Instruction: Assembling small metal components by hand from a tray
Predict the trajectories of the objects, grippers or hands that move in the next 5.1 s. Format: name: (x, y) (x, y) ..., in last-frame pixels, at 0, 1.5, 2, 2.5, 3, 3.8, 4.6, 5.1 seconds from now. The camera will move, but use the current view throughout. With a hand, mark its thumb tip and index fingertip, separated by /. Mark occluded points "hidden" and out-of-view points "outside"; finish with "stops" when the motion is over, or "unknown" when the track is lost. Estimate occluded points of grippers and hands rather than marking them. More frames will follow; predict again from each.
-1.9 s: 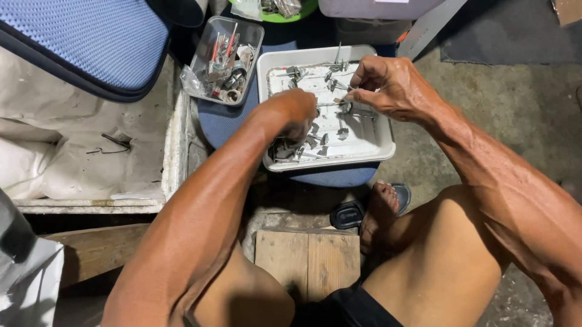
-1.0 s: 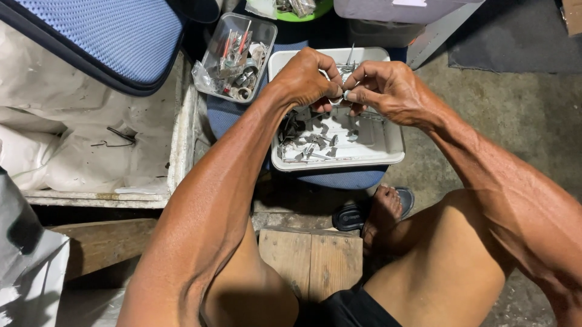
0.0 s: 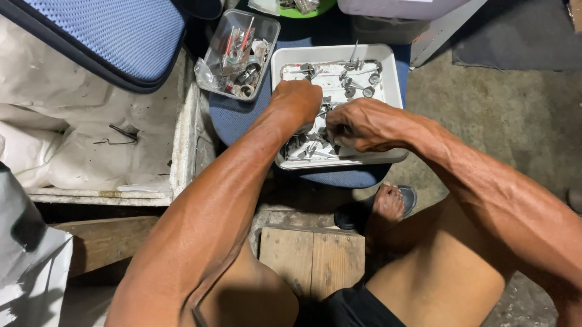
small round metal cap: (329, 133) (352, 85) (356, 84) (359, 91) (357, 96) hidden hidden hidden
thin metal pin: hidden hidden hidden hidden hidden (347, 80) (337, 91) (342, 97)
left hand: (309, 111)/(306, 105) (332, 96)/(332, 101) (340, 91)/(340, 89) (323, 107)/(323, 102) (309, 118)/(304, 121) (346, 74)/(336, 71) (325, 78)/(317, 78) (338, 93)/(337, 102)
right hand: (339, 140)/(334, 137) (360, 85)/(360, 87) (365, 81)/(364, 78) (366, 86)/(365, 91) (364, 100)/(361, 94) (350, 83)/(354, 89) (356, 96)/(365, 97) (344, 100)/(344, 95)

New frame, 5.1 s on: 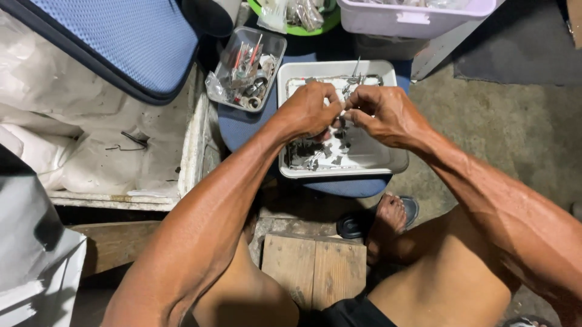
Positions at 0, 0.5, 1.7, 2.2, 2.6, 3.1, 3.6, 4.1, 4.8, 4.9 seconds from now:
thin metal pin: (344, 112) (335, 122) hidden hidden hidden hidden hidden hidden hidden hidden
thin metal pin: hidden hidden (350, 108) (337, 90) (338, 89) (347, 85) (343, 94) (342, 94) (337, 100) hidden
left hand: (340, 107)/(339, 116) (304, 129)/(305, 132) (354, 112)/(348, 108) (338, 89)/(332, 98) (330, 67)/(323, 87) (349, 80)/(344, 96) (312, 136)/(313, 135) (316, 106)/(318, 102) (328, 102)/(334, 99) (321, 100)/(322, 99)
right hand: (346, 114)/(345, 110) (342, 124)/(339, 122) (355, 107)/(357, 112) (337, 93)/(333, 82) (348, 96)/(347, 93) (342, 85)/(340, 84) (351, 93)/(349, 92) (353, 104)/(346, 101) (343, 106)/(344, 99) (346, 91)/(343, 70)

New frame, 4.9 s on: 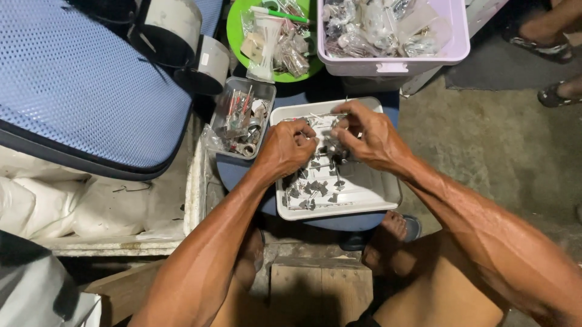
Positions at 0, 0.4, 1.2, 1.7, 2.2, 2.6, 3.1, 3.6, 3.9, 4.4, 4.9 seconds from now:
thin metal pin: hidden hidden (334, 146) (330, 145) (329, 134) (354, 112) (348, 127) (346, 129) (347, 131) (346, 139) (336, 140)
left hand: (312, 145)/(313, 142) (299, 149)/(300, 151) (316, 153)/(318, 158) (317, 149)/(315, 163) (339, 146)/(338, 131) (329, 165)/(329, 157) (328, 161)/(332, 160) (333, 156)/(333, 153) (335, 160)/(333, 155) (318, 141)/(322, 133) (332, 142)/(335, 136)
right hand: (335, 136)/(330, 116) (338, 169)/(329, 166) (345, 142)/(339, 135) (334, 145)/(333, 140) (338, 139)/(336, 135) (366, 112)/(364, 107) (359, 128)/(357, 123) (358, 130)/(355, 125) (360, 131)/(356, 126) (354, 141)/(348, 134) (341, 144)/(338, 135)

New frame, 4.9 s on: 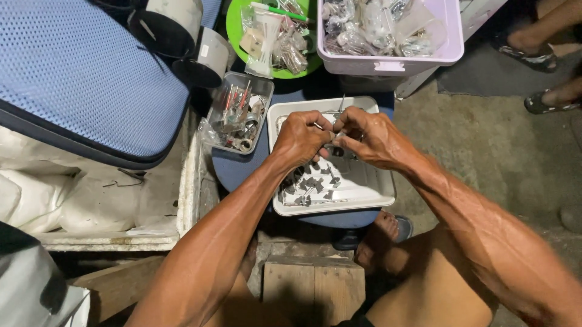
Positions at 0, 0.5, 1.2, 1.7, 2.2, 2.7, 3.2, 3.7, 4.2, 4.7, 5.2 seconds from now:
small round metal fitting: hidden hidden hidden hidden hidden hidden hidden (322, 126) (321, 122) (334, 110) hidden
left hand: (329, 138)/(333, 132) (313, 134)/(311, 134) (319, 123)/(322, 134) (290, 108)/(294, 110) (287, 110)/(291, 110) (293, 115)/(295, 113) (300, 119)/(303, 118) (301, 115)/(304, 114) (313, 121)/(319, 118) (290, 113)/(300, 111) (296, 139)/(301, 133)
right hand: (338, 141)/(336, 131) (344, 152)/(347, 148) (333, 130)/(333, 129) (326, 138)/(323, 137) (320, 140)/(318, 134) (341, 127)/(343, 117) (328, 135)/(325, 130) (327, 126)/(321, 123) (327, 129)/(322, 117) (336, 109)/(336, 101) (328, 141)/(322, 130)

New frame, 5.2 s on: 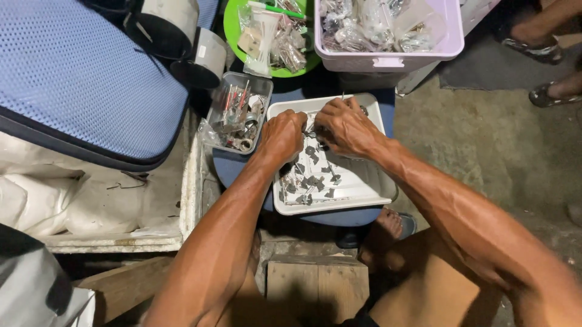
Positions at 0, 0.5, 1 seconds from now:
left hand: (297, 138)/(302, 131) (298, 136)/(298, 132) (319, 123)/(322, 128)
right hand: (329, 139)/(323, 128) (346, 118)/(346, 114) (330, 127)/(330, 121)

